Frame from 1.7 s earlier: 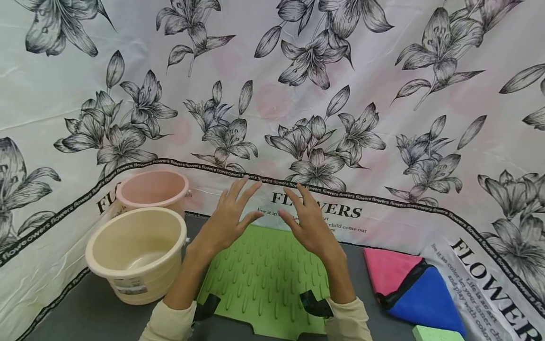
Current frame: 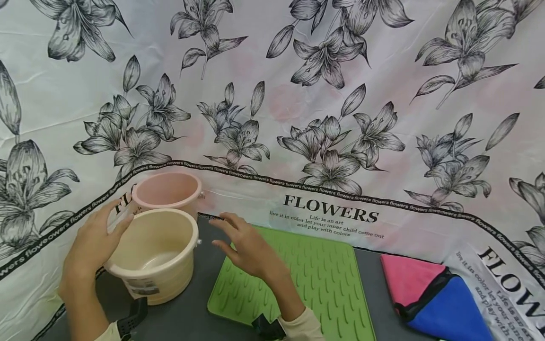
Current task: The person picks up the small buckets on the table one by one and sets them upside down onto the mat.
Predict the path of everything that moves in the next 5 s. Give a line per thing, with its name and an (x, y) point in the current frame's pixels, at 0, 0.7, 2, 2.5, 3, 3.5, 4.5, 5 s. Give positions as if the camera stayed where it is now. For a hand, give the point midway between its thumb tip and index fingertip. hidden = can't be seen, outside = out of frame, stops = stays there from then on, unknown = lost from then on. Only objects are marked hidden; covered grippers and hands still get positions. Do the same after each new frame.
cream plastic bucket: (154, 256) (154, 256) (174, 263) (195, 254) (239, 229) (257, 219) (270, 198) (273, 181)
left hand: (134, 204) (129, 222) (143, 231) (160, 209) (206, 216) (226, 213) (249, 198) (251, 196)
right hand: (216, 232) (194, 254) (216, 251) (244, 228) (289, 207) (304, 200) (297, 219) (297, 211)

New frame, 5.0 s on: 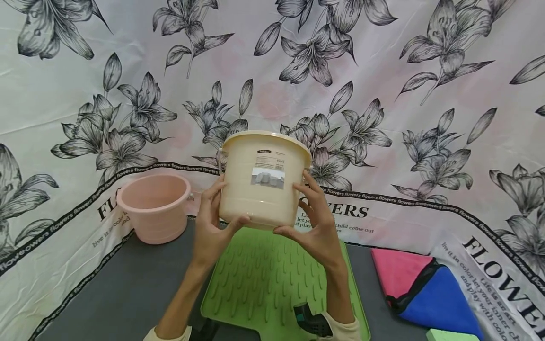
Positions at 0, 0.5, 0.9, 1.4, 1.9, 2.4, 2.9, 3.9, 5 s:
cream plastic bucket: (265, 180) (265, 178) (257, 192) (263, 200) (254, 230) (256, 237) (252, 245) stops
left hand: (243, 196) (239, 198) (233, 191) (242, 197) (240, 205) (244, 221) (242, 231) (241, 237) (212, 215)
right hand: (289, 209) (301, 204) (292, 207) (299, 195) (285, 201) (278, 215) (275, 232) (267, 231) (271, 225)

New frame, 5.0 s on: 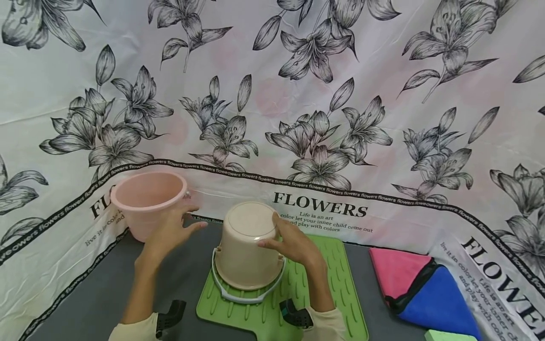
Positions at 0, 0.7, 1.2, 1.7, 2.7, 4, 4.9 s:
pink plastic bucket: (151, 204) (151, 205) (151, 216) (157, 239) (163, 251) (169, 225) (234, 225)
left hand: (209, 214) (167, 208) (164, 221) (165, 247) (151, 265) (149, 215) (214, 216)
right hand: (269, 225) (269, 225) (268, 226) (268, 227) (268, 226) (254, 233) (261, 269)

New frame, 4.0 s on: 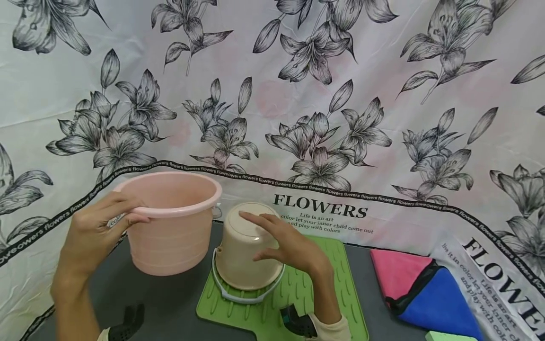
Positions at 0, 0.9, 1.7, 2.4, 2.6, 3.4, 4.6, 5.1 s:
pink plastic bucket: (169, 223) (232, 222) (272, 228) (301, 226) (310, 219) (325, 211) (327, 205) (322, 231)
left hand: (151, 213) (213, 213) (247, 222) (258, 208) (266, 209) (284, 223) (294, 219) (295, 219)
right hand: (254, 233) (260, 267) (296, 268) (335, 245) (352, 241) (369, 234) (367, 216) (364, 210)

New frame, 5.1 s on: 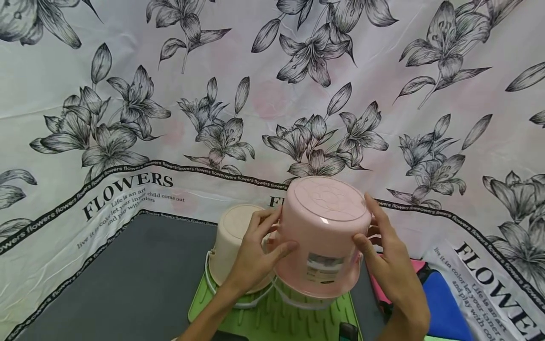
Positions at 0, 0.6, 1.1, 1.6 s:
pink plastic bucket: (322, 237) (329, 256) (323, 266) hidden
left hand: (293, 223) (303, 231) (305, 238) unknown
right hand: (363, 215) (354, 223) (345, 249) unknown

